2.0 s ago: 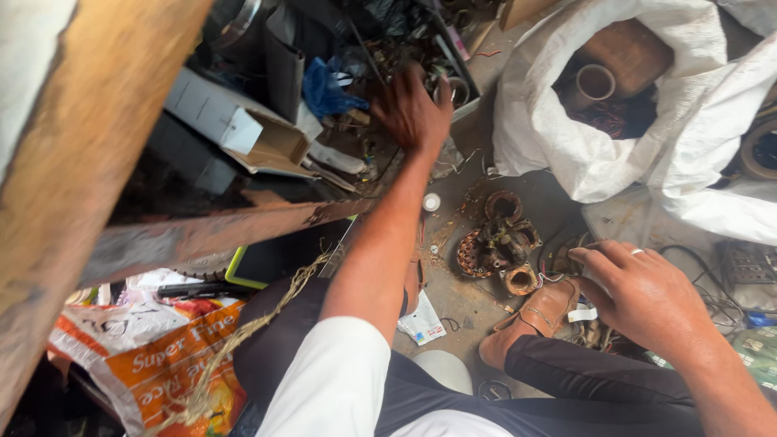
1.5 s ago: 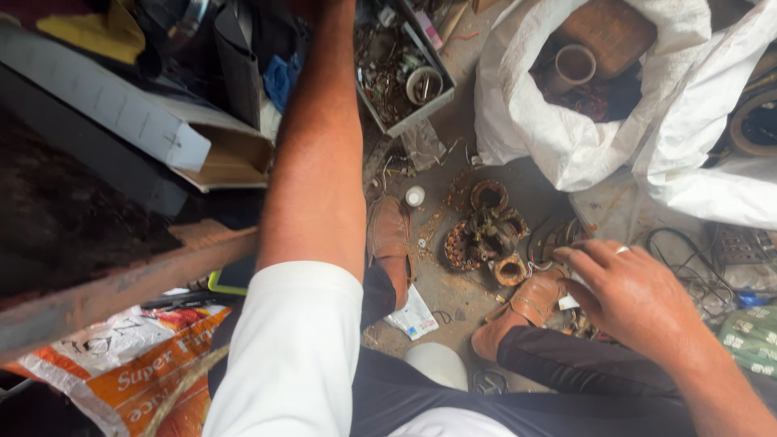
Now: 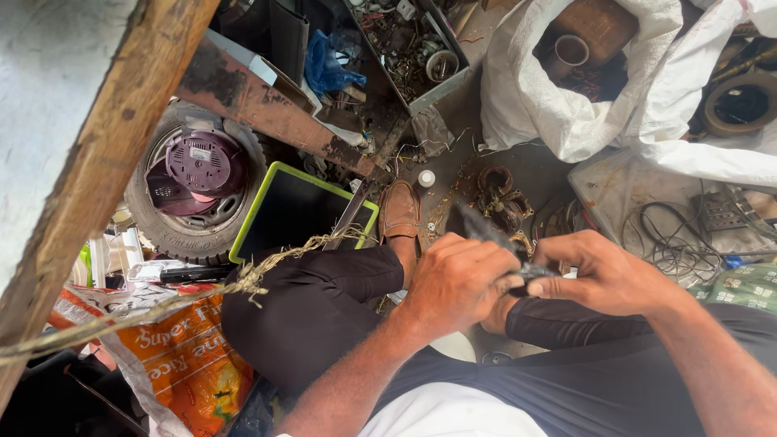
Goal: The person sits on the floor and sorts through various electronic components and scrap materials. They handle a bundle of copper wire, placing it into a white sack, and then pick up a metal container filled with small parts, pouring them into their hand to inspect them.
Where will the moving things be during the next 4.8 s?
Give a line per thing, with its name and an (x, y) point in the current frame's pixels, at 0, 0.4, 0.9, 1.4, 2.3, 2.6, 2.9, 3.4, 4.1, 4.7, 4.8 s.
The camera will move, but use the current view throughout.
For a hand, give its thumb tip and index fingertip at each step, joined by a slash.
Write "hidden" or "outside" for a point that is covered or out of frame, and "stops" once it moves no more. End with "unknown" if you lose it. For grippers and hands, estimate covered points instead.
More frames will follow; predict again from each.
black plastic bag: (500, 245) (519, 206) (530, 190) (554, 195) (526, 220) (544, 205) (539, 200) (477, 219) (521, 242) (491, 214) (490, 206)
left hand: (516, 279)/(507, 269) (475, 238)/(461, 227) (464, 216)/(442, 213) (466, 205)/(458, 197) (457, 235)/(462, 194) (454, 256)/(465, 206) (466, 263)/(480, 211) (498, 293)/(523, 239) (533, 356)/(574, 298) (481, 279)/(493, 204) (464, 264)/(481, 197)
right hand: (532, 289)/(545, 281) (602, 210)/(589, 217) (627, 234)/(597, 195) (668, 239)/(634, 181) (634, 307)/(613, 280) (650, 252)/(644, 264) (641, 227)/(642, 207) (475, 274)/(471, 264) (477, 254)/(475, 231) (496, 257)/(496, 214) (506, 255)/(507, 208)

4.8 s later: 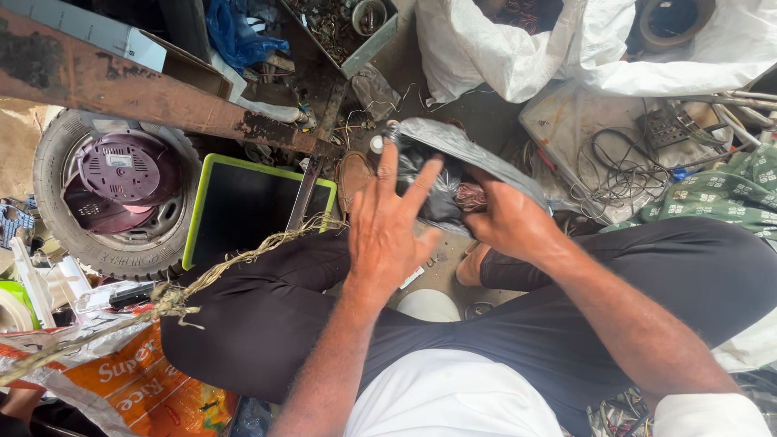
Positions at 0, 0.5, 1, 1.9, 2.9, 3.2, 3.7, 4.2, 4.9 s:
black plastic bag: (447, 168) (459, 164) (431, 167) (471, 203) (463, 112) (506, 122) stops
copper wire bundle: (470, 195) (509, 177) (496, 179) (527, 130) (428, 195) (433, 193) (448, 202) (458, 208) (439, 196)
left hand: (431, 230)/(434, 159) (427, 195)/(415, 150) (392, 160)/(388, 161) (425, 191)/(446, 183) (389, 191)/(415, 166) (396, 194)/(414, 168) (409, 198)/(435, 176) (406, 194)/(443, 177) (383, 187)/(426, 163)
right hand: (471, 214)/(464, 166) (484, 200)/(481, 170) (491, 199)/(493, 162) (589, 121)/(562, 91) (494, 230)/(474, 201) (499, 200)/(499, 167) (497, 177)/(488, 143) (490, 175)/(495, 163) (462, 230)/(481, 150)

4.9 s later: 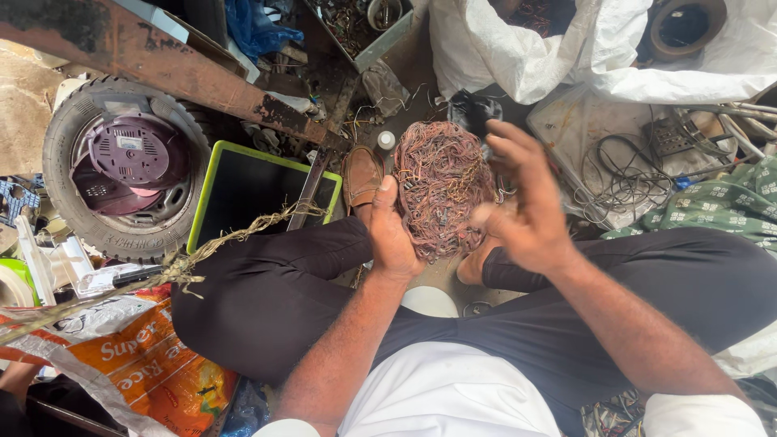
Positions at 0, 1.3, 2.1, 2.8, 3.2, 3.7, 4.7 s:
black plastic bag: (474, 112) (455, 155) (433, 152) (433, 152) (433, 152) (433, 152) (471, 124)
copper wire bundle: (442, 188) (580, 117) outside outside (492, 5) (497, 13) (509, 46)
left hand: (387, 176)/(430, 155) (428, 182)/(420, 161) (473, 88)/(459, 99) (485, 46)/(483, 59) (472, 36)/(478, 52) (473, 36)/(474, 63) (461, 77)/(463, 67)
right hand: (465, 222)/(487, 142) (641, 149)/(553, 78) outside outside (497, 53)/(494, 5) (519, 39)/(521, 25) (445, 137)/(440, 128)

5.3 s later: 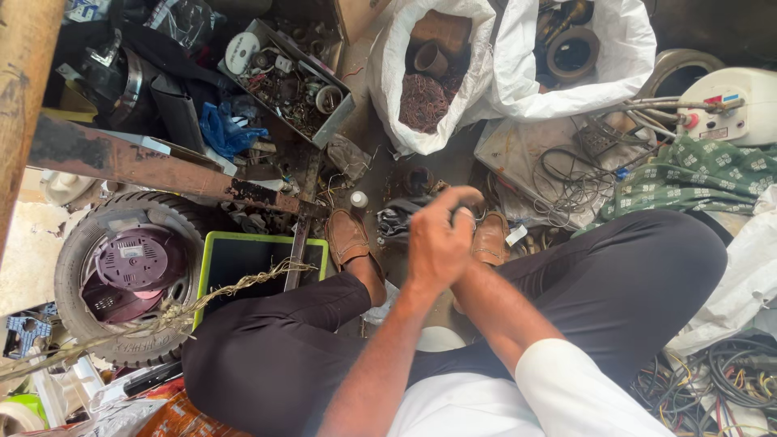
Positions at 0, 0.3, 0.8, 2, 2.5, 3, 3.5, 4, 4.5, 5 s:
black plastic bag: (403, 216) (421, 224) (443, 197) (448, 107) (434, 102) (426, 122) (430, 130) (439, 126) (461, 117) (476, 102)
left hand: (463, 210)/(474, 193) (528, 258)/(538, 237) (561, 285)/(566, 253) (410, 95)/(419, 96) (403, 102)/(424, 50) (397, 109)/(406, 59) (406, 121)/(405, 79) (408, 127)/(407, 95) (458, 136)/(469, 96) (454, 113)/(459, 64)
right hand: (395, 248)/(397, 239) (412, 269)/(411, 260) (414, 201)/(410, 190) (434, 108)/(425, 98) (456, 78)/(435, 76) (506, 51)/(445, 67) (519, 38)/(447, 57) (478, 12)/(461, 26) (446, 123)/(445, 123) (454, 116)/(449, 117)

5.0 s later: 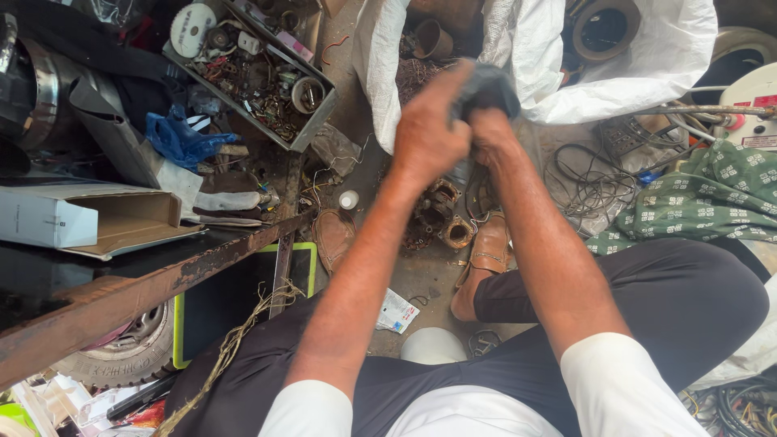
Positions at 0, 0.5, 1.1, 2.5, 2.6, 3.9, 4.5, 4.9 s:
black plastic bag: (483, 92) (452, 87) (422, 94) (417, 35) (414, 31) (430, 30) (434, 28) (398, 43)
left hand: (456, 124)/(463, 62) (410, 126)/(416, 81) (398, 73)/(412, 73) (389, 50)/(396, 31) (388, 54)/(390, 31) (391, 65)/(396, 22) (402, 44)/(398, 21) (359, 29)/(391, 21)
right hand: (456, 107)/(451, 106) (462, 80)/(459, 77) (435, 71)/(422, 72) (423, 44)/(420, 28) (431, 34)/(424, 26) (458, 37)/(443, 38) (468, 48)/(454, 34) (439, 61)/(448, 23)

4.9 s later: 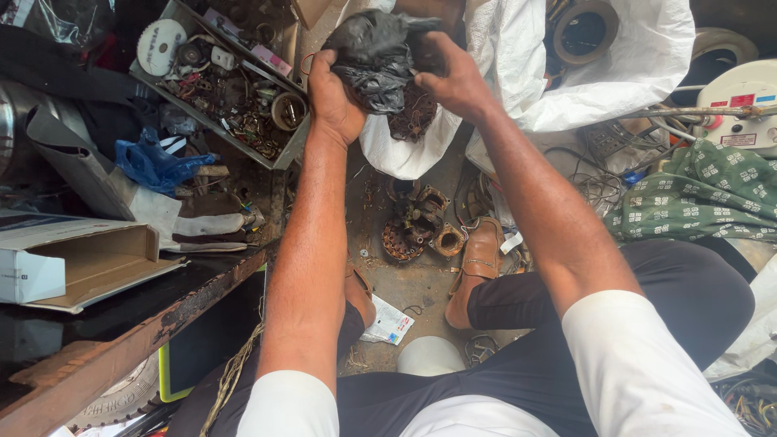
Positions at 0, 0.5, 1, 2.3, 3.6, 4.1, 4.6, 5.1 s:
black plastic bag: (374, 58) (362, 57) (373, 57) (383, 45) (393, 54) (386, 56) (368, 54) (371, 59)
left hand: (332, 48)/(365, 37) (327, 48)/(352, 37) (346, 54)/(360, 45) (366, 63)/(351, 38) (382, 64)/(368, 52) (375, 82)/(367, 42) (344, 79)/(328, 30) (342, 78)/(334, 49)
right hand: (417, 74)/(424, 34) (446, 59)/(448, 46) (412, 68)/(420, 46) (434, 55)/(432, 46) (447, 46)/(440, 44) (402, 78)/(402, 70) (431, 96)/(433, 79) (429, 63)/(427, 63)

